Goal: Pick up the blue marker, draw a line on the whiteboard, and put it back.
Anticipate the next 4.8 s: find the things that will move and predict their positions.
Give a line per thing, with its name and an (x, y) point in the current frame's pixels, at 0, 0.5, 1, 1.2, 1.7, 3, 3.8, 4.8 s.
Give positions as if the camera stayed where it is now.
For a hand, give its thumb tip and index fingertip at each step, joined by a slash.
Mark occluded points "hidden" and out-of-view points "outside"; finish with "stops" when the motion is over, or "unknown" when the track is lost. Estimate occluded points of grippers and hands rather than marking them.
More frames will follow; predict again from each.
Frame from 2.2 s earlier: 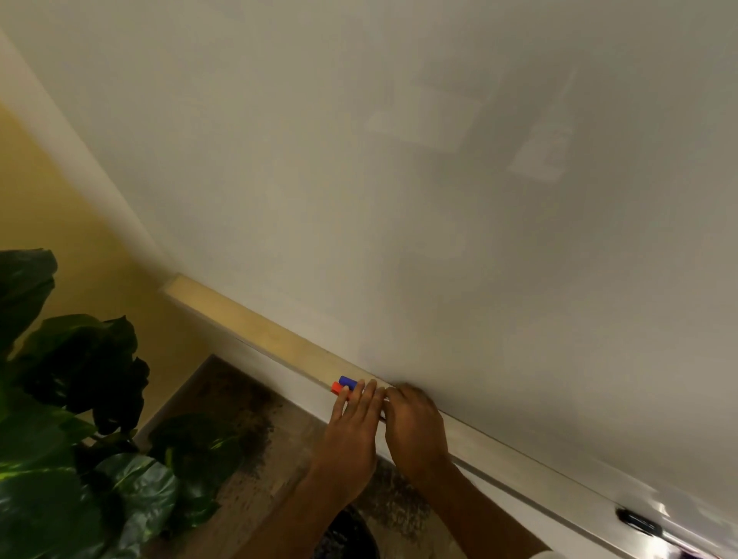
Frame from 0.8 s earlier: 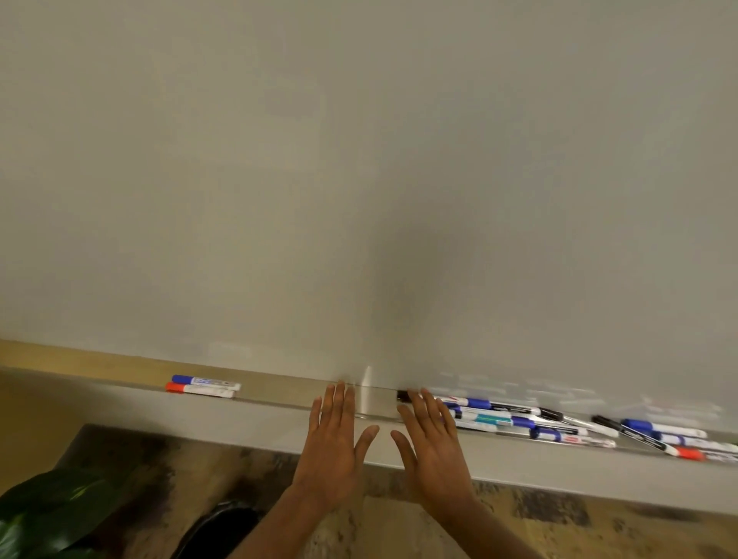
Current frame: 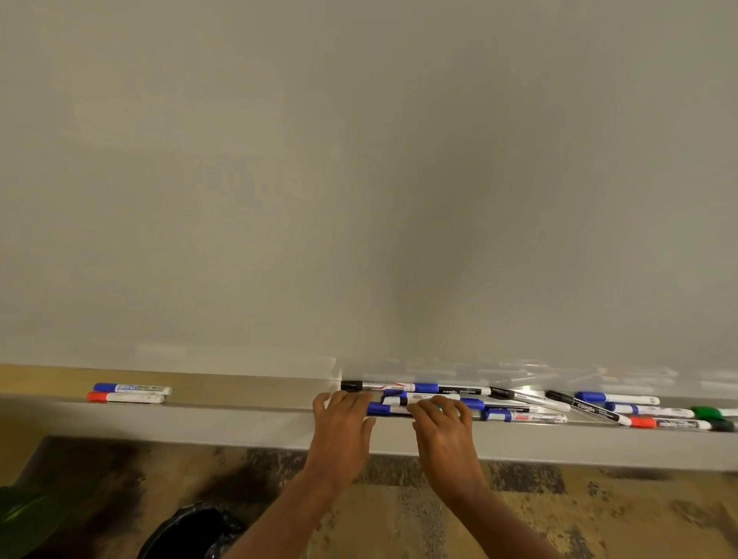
blue-capped marker: (401, 410) (403, 411) (396, 410) (394, 410) (393, 407) (382, 399) (376, 305) (615, 130)
left hand: (376, 411)/(373, 385) (383, 415)/(382, 396) (380, 410)/(377, 391) (376, 409)/(377, 397) (370, 410)/(376, 402) (351, 389)/(354, 381) (351, 260)/(383, 258) unknown
right hand: (418, 450)/(412, 416) (409, 441)/(403, 416) (397, 442)/(391, 414) (397, 434)/(391, 410) (393, 432)/(391, 404) (377, 404)/(374, 388) (376, 282)/(360, 338) outside

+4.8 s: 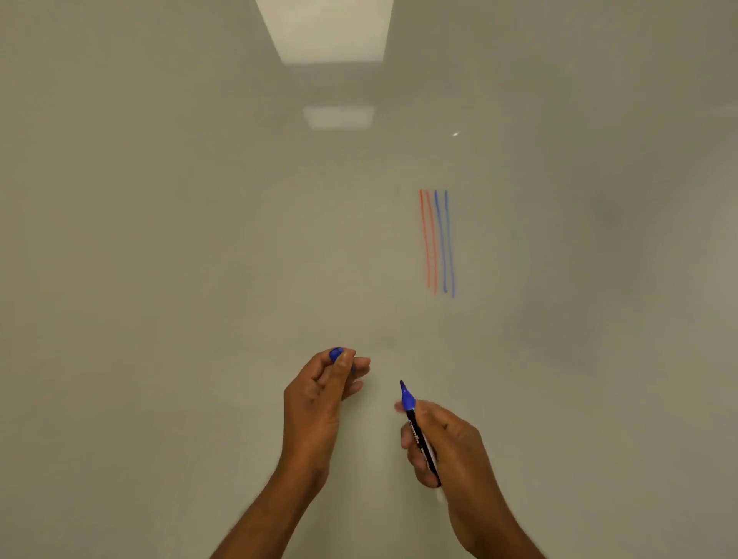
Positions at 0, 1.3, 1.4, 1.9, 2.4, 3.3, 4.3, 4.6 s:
blue-capped marker: (421, 439) (485, 221) (487, 236) (499, 301) (492, 236) (468, 352) (308, 436) (232, 526)
left hand: (345, 355)/(356, 353) (389, 259)/(380, 233) (389, 259)/(381, 234) (390, 262)/(384, 238) (389, 262)/(384, 238) (370, 284)/(371, 271) (264, 411)/(277, 395) (191, 511)/(205, 488)
right hand: (417, 404)/(396, 407) (472, 208)/(470, 198) (474, 226)/(472, 214) (480, 290)/(484, 279) (479, 226)/(479, 210) (448, 349)/(443, 337) (310, 431)/(289, 420) (224, 522)/(217, 522)

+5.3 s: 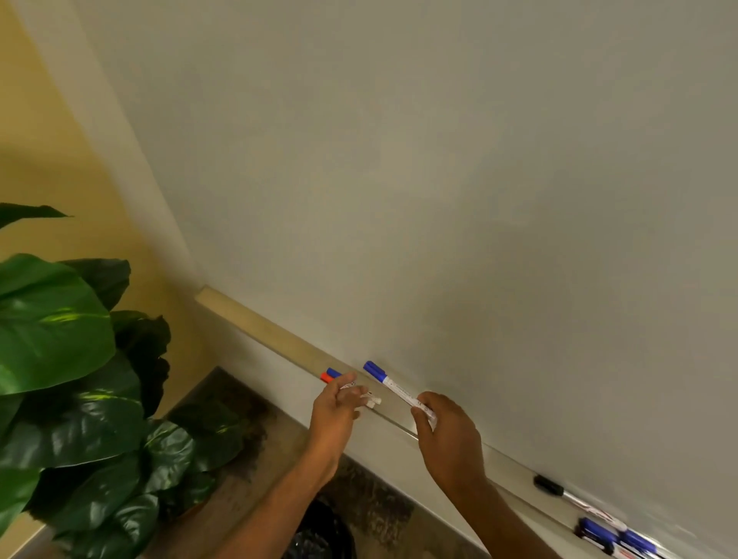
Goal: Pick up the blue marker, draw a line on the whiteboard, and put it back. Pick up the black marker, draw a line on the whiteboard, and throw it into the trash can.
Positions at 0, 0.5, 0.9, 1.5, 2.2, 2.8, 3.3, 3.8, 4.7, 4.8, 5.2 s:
blue-capped marker: (400, 391) (371, 377) (359, 378) stops
black marker with teal and white barrel: outside outside outside outside outside outside outside outside (641, 546) (651, 539) (712, 514)
left hand: (359, 388)/(361, 377) (351, 405)/(354, 370) (347, 394)/(353, 364) (360, 398)/(354, 371) (419, 431)/(404, 400) (539, 529)/(520, 473) outside/(595, 528) outside/(587, 519) (594, 514)/(585, 490) (599, 502)/(595, 484) (656, 468)/(656, 448)
right hand: (414, 406)/(414, 405) (375, 393)/(383, 377) (365, 424)/(372, 396) (392, 406)/(388, 411) (431, 445)/(433, 431) (575, 554)/(579, 521) outside outside outside/(668, 554) outside/(680, 551) (727, 553)/(736, 529)

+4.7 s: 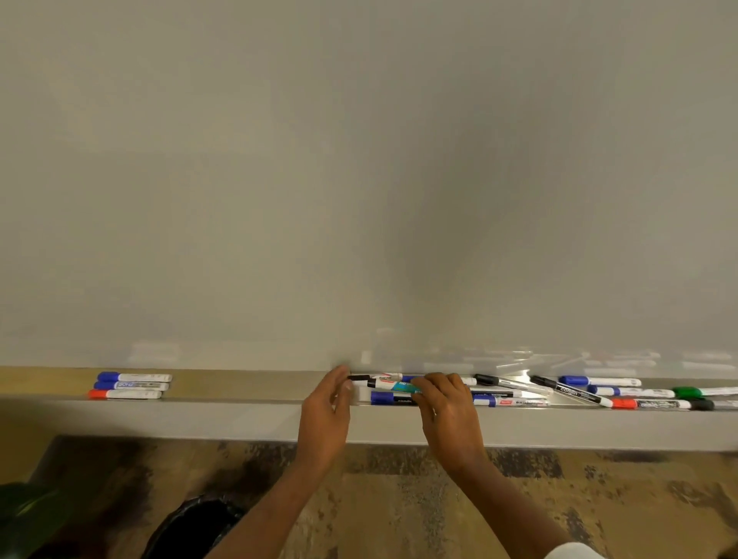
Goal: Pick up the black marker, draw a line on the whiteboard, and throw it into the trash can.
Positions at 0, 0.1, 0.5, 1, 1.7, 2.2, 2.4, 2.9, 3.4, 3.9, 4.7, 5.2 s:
black marker with teal and white barrel: (398, 386) (391, 378) (373, 340) (353, 299) (374, 210) (566, 57) hidden hidden hidden outside hidden hidden
left hand: (348, 384)/(346, 366) (343, 373)/(344, 359) (316, 326)/(321, 308) (300, 259)/(320, 232) (341, 174)/(368, 142) unknown
right hand: (418, 400)/(415, 381) (417, 393)/(415, 375) (393, 364)/(393, 342) (351, 277)/(334, 322) (371, 190)/(351, 283) outside unknown

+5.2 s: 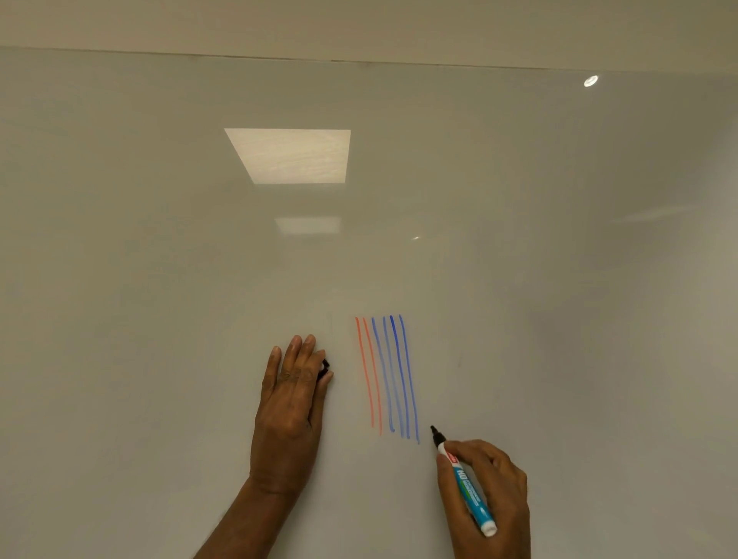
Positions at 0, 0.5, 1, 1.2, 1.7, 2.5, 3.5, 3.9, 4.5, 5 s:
black marker with teal and white barrel: (465, 482) (437, 495) outside outside outside outside hidden hidden hidden hidden
left hand: (324, 379)/(315, 349) (310, 390)/(308, 362) (239, 472)/(253, 448) (237, 500)/(252, 481) outside/(269, 532) outside unknown
right hand: (444, 459)/(447, 432) (396, 475)/(409, 462) outside/(309, 531) outside/(299, 558) outside outside unknown

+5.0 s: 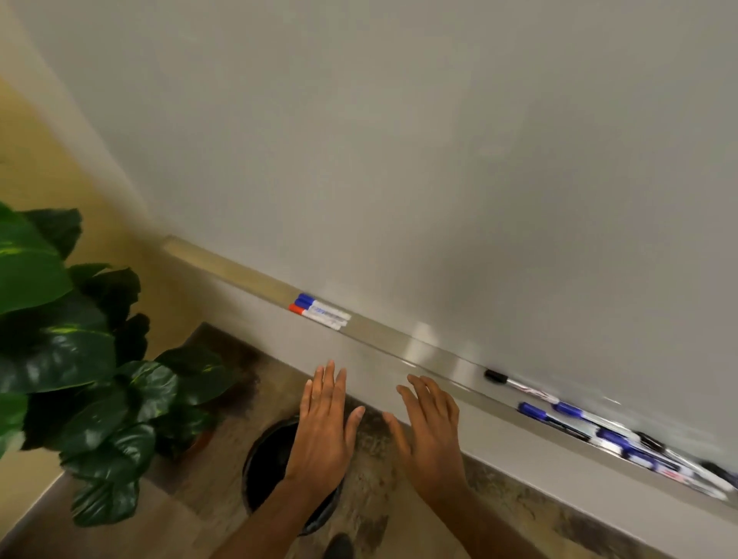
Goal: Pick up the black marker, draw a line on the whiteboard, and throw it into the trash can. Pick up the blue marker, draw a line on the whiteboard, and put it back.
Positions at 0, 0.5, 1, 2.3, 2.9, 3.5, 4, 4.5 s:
blue-capped marker with black and white barrel: (562, 425) (562, 425) (562, 425) (554, 403) (714, 327) outside outside hidden
left hand: (359, 406)/(340, 367) (487, 414)/(468, 368) (537, 425)/(517, 380) (561, 396)/(536, 371) outside outside outside unknown
right hand: (392, 414)/(400, 390) (520, 432)/(532, 409) (566, 435)/(568, 419) (554, 416)/(561, 398) (736, 334)/(736, 309) outside outside unknown

